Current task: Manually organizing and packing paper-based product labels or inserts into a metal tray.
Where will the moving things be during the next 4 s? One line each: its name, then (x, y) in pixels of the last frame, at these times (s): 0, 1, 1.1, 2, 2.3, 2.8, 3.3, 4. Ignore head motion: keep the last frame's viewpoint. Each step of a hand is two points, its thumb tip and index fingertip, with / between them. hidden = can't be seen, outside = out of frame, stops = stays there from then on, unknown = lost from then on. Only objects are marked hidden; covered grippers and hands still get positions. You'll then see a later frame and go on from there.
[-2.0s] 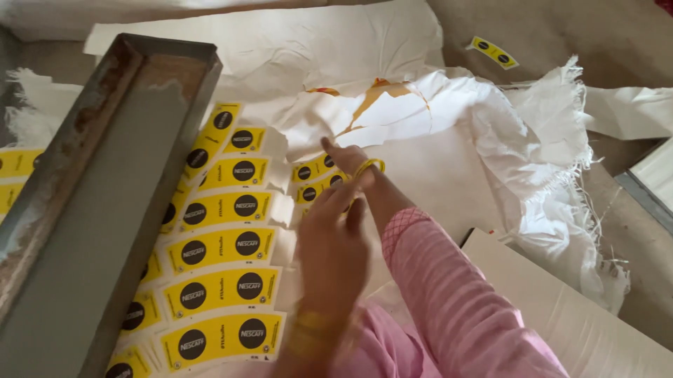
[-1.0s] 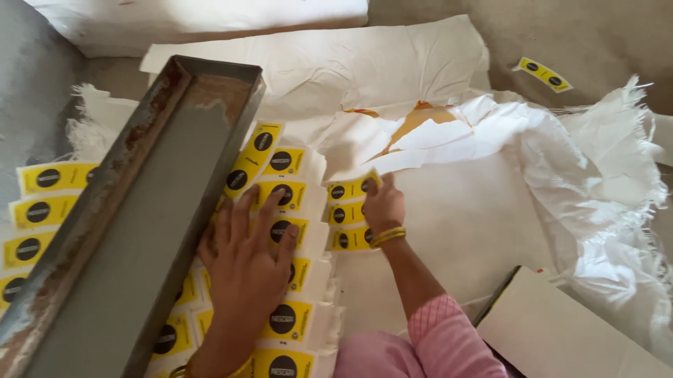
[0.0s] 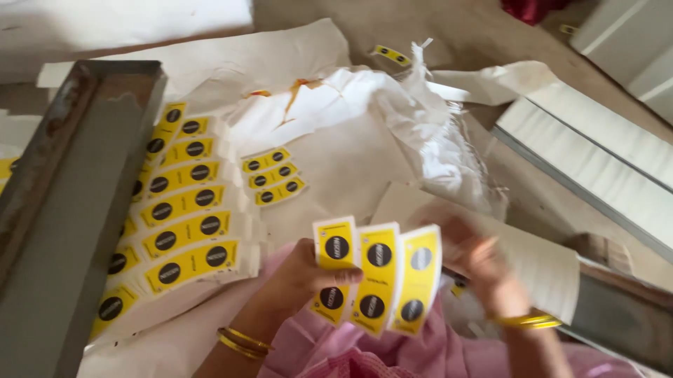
stack of yellow Nescafe labels: (376, 278) (387, 295) (389, 304) (349, 283) (412, 325) (283, 324) (289, 309) (318, 313)
left hand: (361, 282)/(365, 269) (390, 307)/(385, 294) (380, 297)/(380, 289) (359, 265)/(357, 286) (412, 303)/(402, 295) (284, 332)/(283, 305) (255, 359)/(262, 340) (315, 313)/(300, 275)
right hand: (441, 250)/(430, 244) (490, 293)/(472, 283) (483, 292)/(467, 296) (448, 299)/(427, 300) (446, 309)/(421, 292) (307, 327)/(296, 306) (310, 317)/(302, 289) (325, 323)/(329, 292)

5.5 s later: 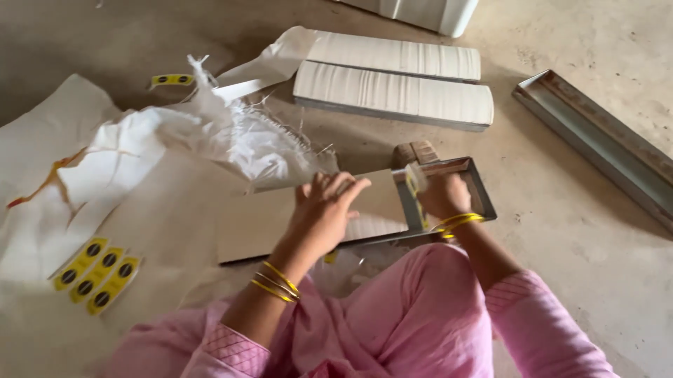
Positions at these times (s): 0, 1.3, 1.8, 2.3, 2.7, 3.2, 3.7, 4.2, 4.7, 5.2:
stack of yellow Nescafe labels: (98, 274) (98, 274) (98, 274) (98, 274) (98, 274) (98, 274) (98, 274) (98, 274) (104, 264) (83, 259)
left hand: (355, 212)/(364, 182) (309, 185)/(322, 168) unknown
right hand: (417, 192)/(428, 187) (473, 170)/(467, 152) unknown

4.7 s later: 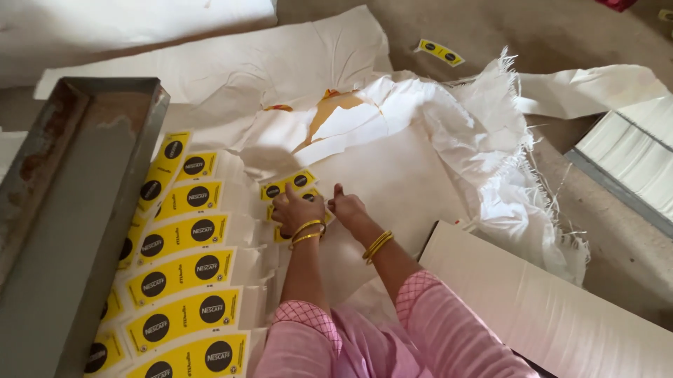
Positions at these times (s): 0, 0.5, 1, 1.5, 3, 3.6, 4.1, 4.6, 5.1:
stack of yellow Nescafe labels: (291, 204) (286, 193) (306, 207) (302, 208) (328, 202) (336, 218) (335, 215) (346, 221) (491, 322)
left hand: (323, 197)/(288, 183) (307, 182)/(298, 184) (262, 218)/(234, 176) (250, 222)/(227, 183) (245, 217)/(207, 176) (299, 233)/(289, 201) (307, 218)/(283, 203) (303, 230)/(291, 208) (372, 221)/(362, 226)
right hand: (334, 182)/(329, 204) (349, 166)/(328, 181) (310, 164)/(324, 179) (305, 180)/(313, 180) (339, 170)/(351, 172) (353, 192)/(364, 197) (354, 187)/(364, 190) (376, 197)/(385, 204) (508, 261)/(516, 250)

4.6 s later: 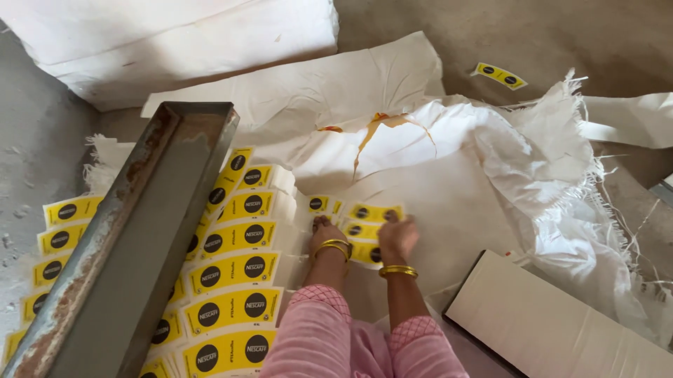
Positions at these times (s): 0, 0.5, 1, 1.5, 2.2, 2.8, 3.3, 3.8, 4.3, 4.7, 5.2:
stack of yellow Nescafe labels: (370, 232) (481, 324) outside outside outside outside outside outside outside outside outside
left hand: (333, 239)/(323, 219) (389, 230)/(382, 236) outside outside outside outside outside outside (424, 232)/(414, 237) (440, 226)/(426, 215) outside
right hand: (398, 210)/(408, 218) (506, 270)/(518, 261) outside outside outside outside outside outside outside outside outside

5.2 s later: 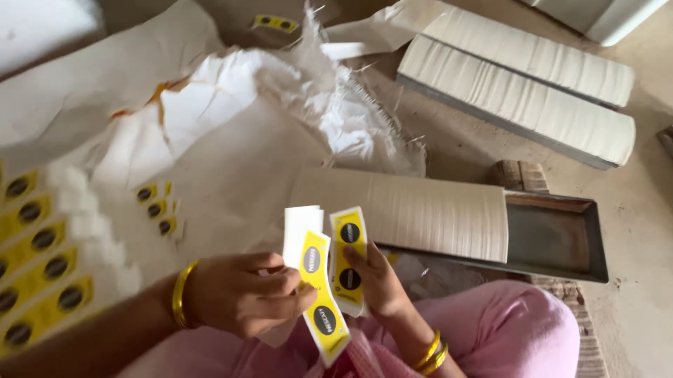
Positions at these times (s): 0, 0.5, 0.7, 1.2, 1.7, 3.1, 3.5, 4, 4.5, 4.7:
stack of yellow Nescafe labels: (334, 278) (338, 335) (351, 322) (361, 319) (355, 365) (343, 297) (227, 356) (209, 335) (232, 333) (244, 342)
left hand: (292, 291)/(309, 276) (282, 355)/(291, 348) (255, 376)/(283, 355) (274, 353)/(288, 342) (335, 336)/(347, 319) (335, 276)/(328, 265) (203, 369)/(210, 336) (158, 371)/(168, 336) (174, 345)/(171, 322) (206, 315)/(208, 302)
right hand: (353, 249)/(343, 248) (335, 355)/(325, 312) (345, 330)/(347, 300) (359, 314)/(357, 287) (362, 336)/(331, 319) (377, 288)/(346, 262) (243, 362)/(228, 334) (239, 340)/(222, 316) (244, 342)/(235, 314) (304, 300)/(290, 287)

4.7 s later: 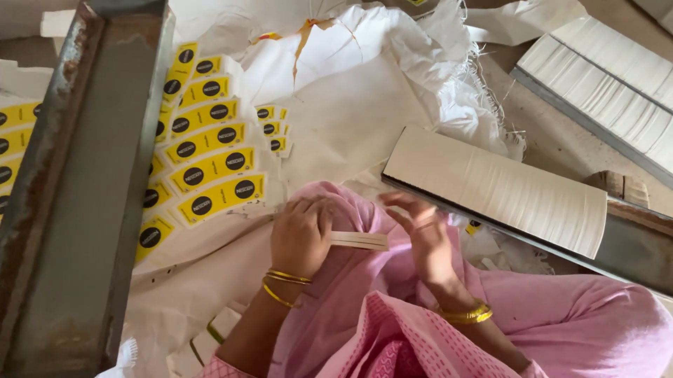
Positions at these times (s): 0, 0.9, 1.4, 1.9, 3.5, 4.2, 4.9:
stack of yellow Nescafe labels: (352, 240) (337, 235) (602, 204) (609, 240) hidden hidden hidden
left hand: (330, 208)/(329, 201) (314, 242)/(320, 222) (577, 182)/(616, 168) (579, 237)/(595, 218) (301, 203)/(258, 159) (243, 187)/(245, 172) (238, 156)/(266, 121)
right hand: (399, 228)/(383, 218) (350, 246)/(357, 219) (600, 225)/(613, 206) (598, 237)/(595, 237) (551, 157)/(543, 138) (261, 142)/(278, 157) (259, 147)/(276, 147)

